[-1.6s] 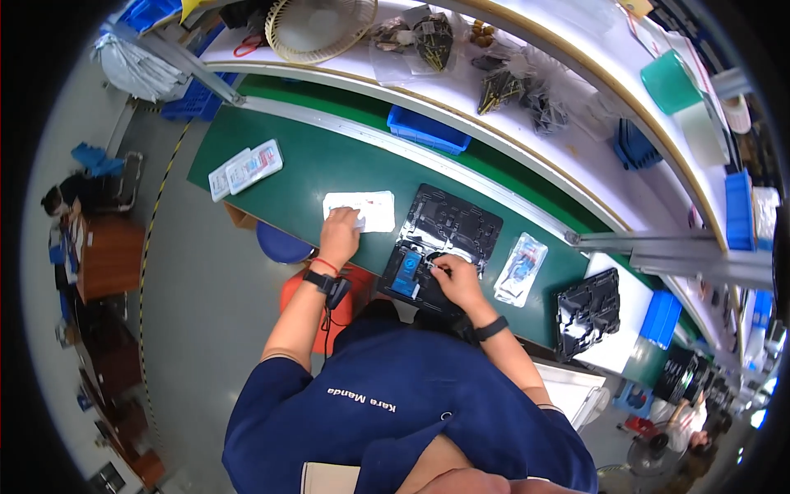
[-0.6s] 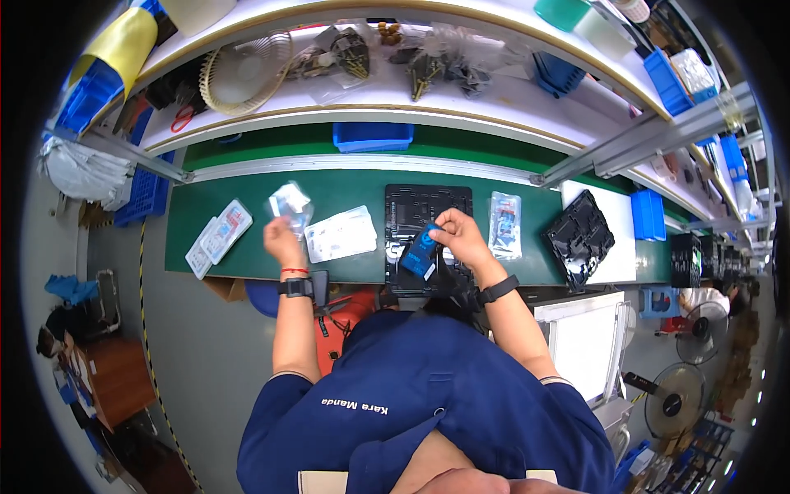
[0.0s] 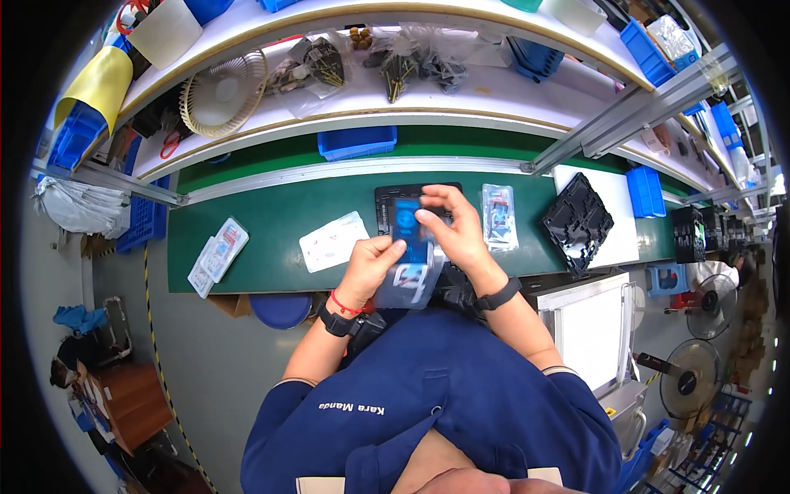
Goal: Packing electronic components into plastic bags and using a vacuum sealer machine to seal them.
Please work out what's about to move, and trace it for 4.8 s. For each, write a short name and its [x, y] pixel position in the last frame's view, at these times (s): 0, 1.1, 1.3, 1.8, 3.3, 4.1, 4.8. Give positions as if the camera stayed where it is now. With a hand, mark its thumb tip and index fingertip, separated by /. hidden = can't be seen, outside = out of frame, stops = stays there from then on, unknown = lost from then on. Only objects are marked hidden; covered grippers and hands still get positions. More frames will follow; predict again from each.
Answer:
blue and black phone battery: [410, 230] [392, 217] [391, 220] [385, 216] [444, 244] [418, 244] [415, 238]
clear printed plastic bag: [409, 272] [402, 227] [402, 228] [392, 228] [427, 269] [410, 227] [408, 223]
left hand: [400, 246]/[406, 256] [394, 236]/[384, 258] [394, 238]/[387, 255] [380, 233]/[371, 253] [421, 260]/[426, 258] [378, 212]/[409, 206] [355, 212]/[379, 198]
right hand: [422, 217]/[427, 200] [427, 233]/[432, 231] [426, 235]/[432, 232] [440, 252]/[445, 248] [450, 232]/[491, 185] [428, 272]/[437, 266] [446, 247]/[469, 226]

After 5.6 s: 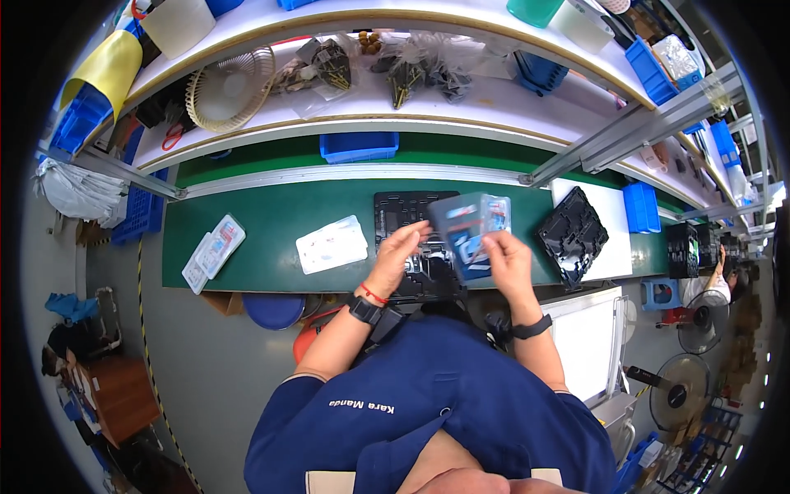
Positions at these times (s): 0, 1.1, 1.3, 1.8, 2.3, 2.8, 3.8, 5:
black plastic tray: [418, 245] [539, 239] [594, 241] [582, 230] stops
blue and black phone battery: [469, 247] [495, 232] [499, 230] [499, 230] [499, 230] [499, 230] [499, 230] hidden
clear printed plastic bag: [467, 235] [495, 227] stops
blue and black phone battery: hidden [433, 221] [433, 221] [433, 221] [436, 225] [397, 224] [388, 224] hidden
left hand: [416, 234]/[425, 227] [471, 263]/[467, 237] [382, 252]/[377, 234] [351, 270]/[342, 244] [357, 270]/[349, 242] [407, 243]/[413, 237] [397, 242]/[404, 236] [336, 254]/[333, 253]
right hand: [486, 241]/[484, 244] [555, 277]/[560, 265] [597, 273]/[600, 269] [487, 224]/[490, 218] [431, 212]/[437, 203] [429, 224]/[431, 217] [428, 246]/[433, 241] unknown

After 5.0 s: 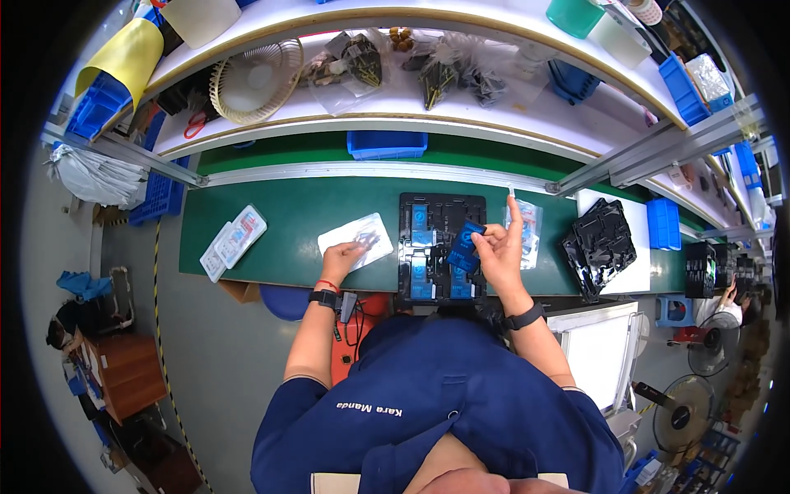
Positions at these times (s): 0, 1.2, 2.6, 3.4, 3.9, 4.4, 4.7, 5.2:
blue and black phone battery: hidden [445, 241] [449, 234] [469, 254] [527, 236] stops
clear printed plastic bag: [360, 240] [441, 248] [439, 222] [462, 237] [528, 231] stops
blue and black phone battery: [420, 221] [420, 221] [420, 221] [420, 221] [420, 221] [423, 223] [423, 225] [440, 222]
left hand: [359, 250]/[356, 249] [413, 242]/[426, 238] [389, 216]/[413, 202] [428, 222]/[450, 217] [379, 257]/[375, 238] [366, 260]/[369, 246] [357, 249]/[355, 245] [372, 255]/[367, 254]

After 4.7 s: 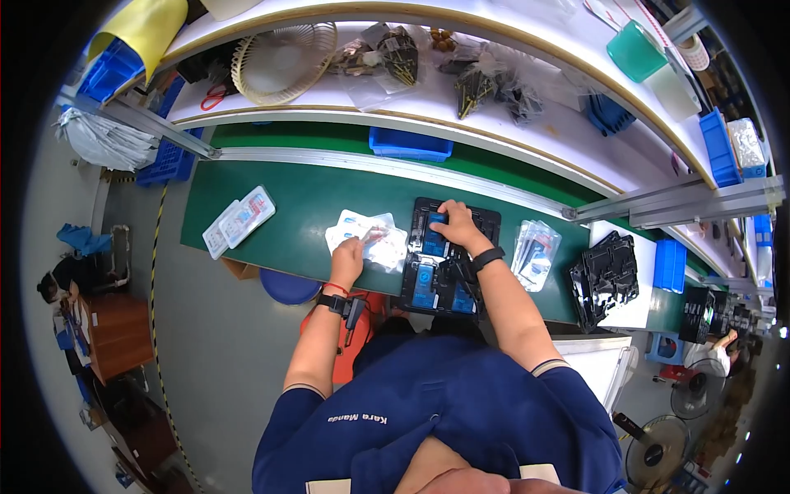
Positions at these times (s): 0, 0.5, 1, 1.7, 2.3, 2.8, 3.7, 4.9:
blue and black phone battery: [436, 232] [455, 234] [452, 248] [437, 252] [432, 247] [465, 281] [494, 262] [442, 259]
clear printed plastic bag: [381, 245] [377, 238] [395, 231] [439, 270] [441, 275] [450, 303] [457, 268] [434, 241]
left hand: [365, 245]/[364, 241] [380, 254]/[375, 252] [393, 235]/[393, 240] [433, 270]/[438, 267] [429, 262]/[436, 261] [447, 287]/[453, 287] [443, 280]/[439, 277] [394, 224]/[429, 213]
right hand: [433, 226]/[442, 212] [466, 226]/[472, 216] [468, 230]/[472, 216] [464, 270]/[468, 265] [466, 279]/[473, 278] [471, 262]/[523, 217] [515, 250]/[561, 220] [462, 286]/[469, 282]

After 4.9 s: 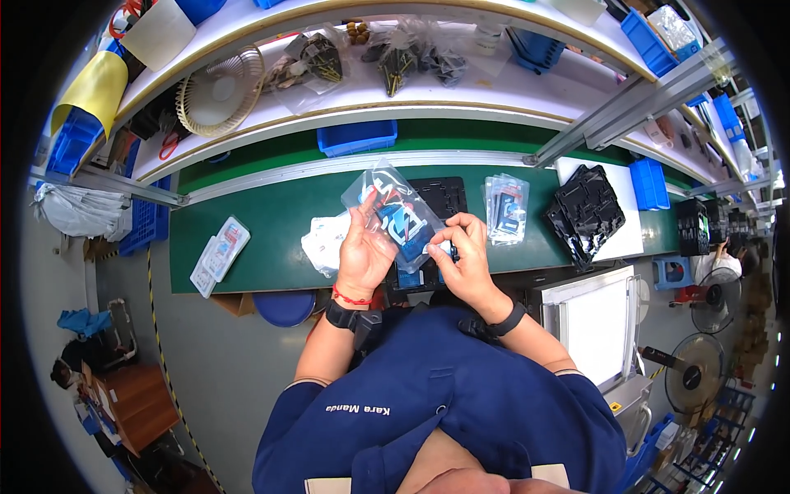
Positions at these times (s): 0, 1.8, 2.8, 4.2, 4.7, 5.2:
blue and black phone battery: [406, 230] [509, 208] stops
clear printed plastic bag: [394, 215] [509, 205] stops
blue and black phone battery: [446, 263] [446, 263] [398, 238] [393, 235] [431, 251] [439, 240]
left hand: [350, 208]/[380, 190] [359, 264]/[356, 251] [408, 243]/[410, 232] [401, 239]/[405, 229] [418, 262]/[419, 246] [359, 256]/[356, 248]
right hand: [433, 249]/[439, 244] [475, 226]/[480, 218] [442, 242]/[446, 237] [433, 251]/[438, 248] [442, 232]/[472, 187] [460, 216]/[486, 182]

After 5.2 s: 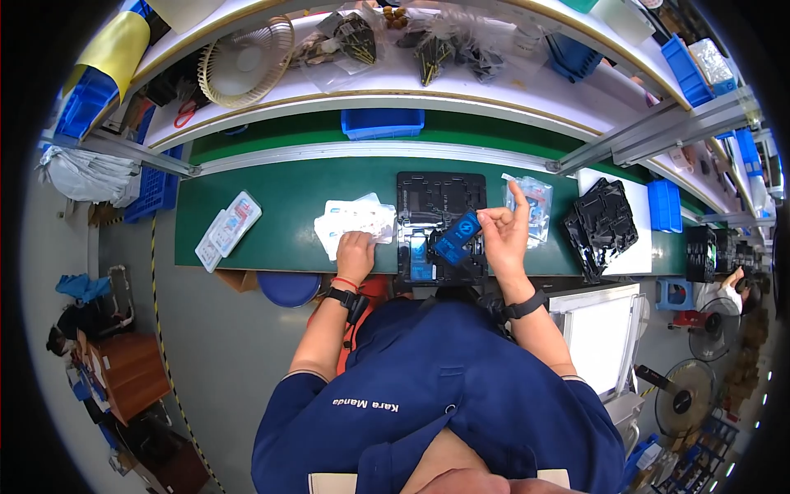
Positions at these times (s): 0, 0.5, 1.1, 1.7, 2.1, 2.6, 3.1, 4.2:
blue and black phone battery: [458, 237] [460, 236] [451, 217] [453, 228] [427, 229] [426, 224] [431, 224] [533, 213]
clear printed plastic bag: [360, 222] [363, 223] [427, 240] [433, 263] [425, 222] [418, 209] [423, 210] [533, 210]
left hand: [372, 244]/[369, 236] [369, 245]/[360, 248] [420, 250]/[406, 247] [427, 239]/[434, 249] [388, 209]/[426, 202] [363, 199]/[388, 179] [366, 200]/[398, 183] [409, 279]/[404, 242]
right hand: [482, 215]/[512, 185] [484, 213]/[511, 185] [474, 205]/[505, 176] [478, 210]/[510, 182] [476, 235]/[490, 221] [449, 254]/[456, 247] [451, 236]/[474, 220] [425, 245]/[426, 235]

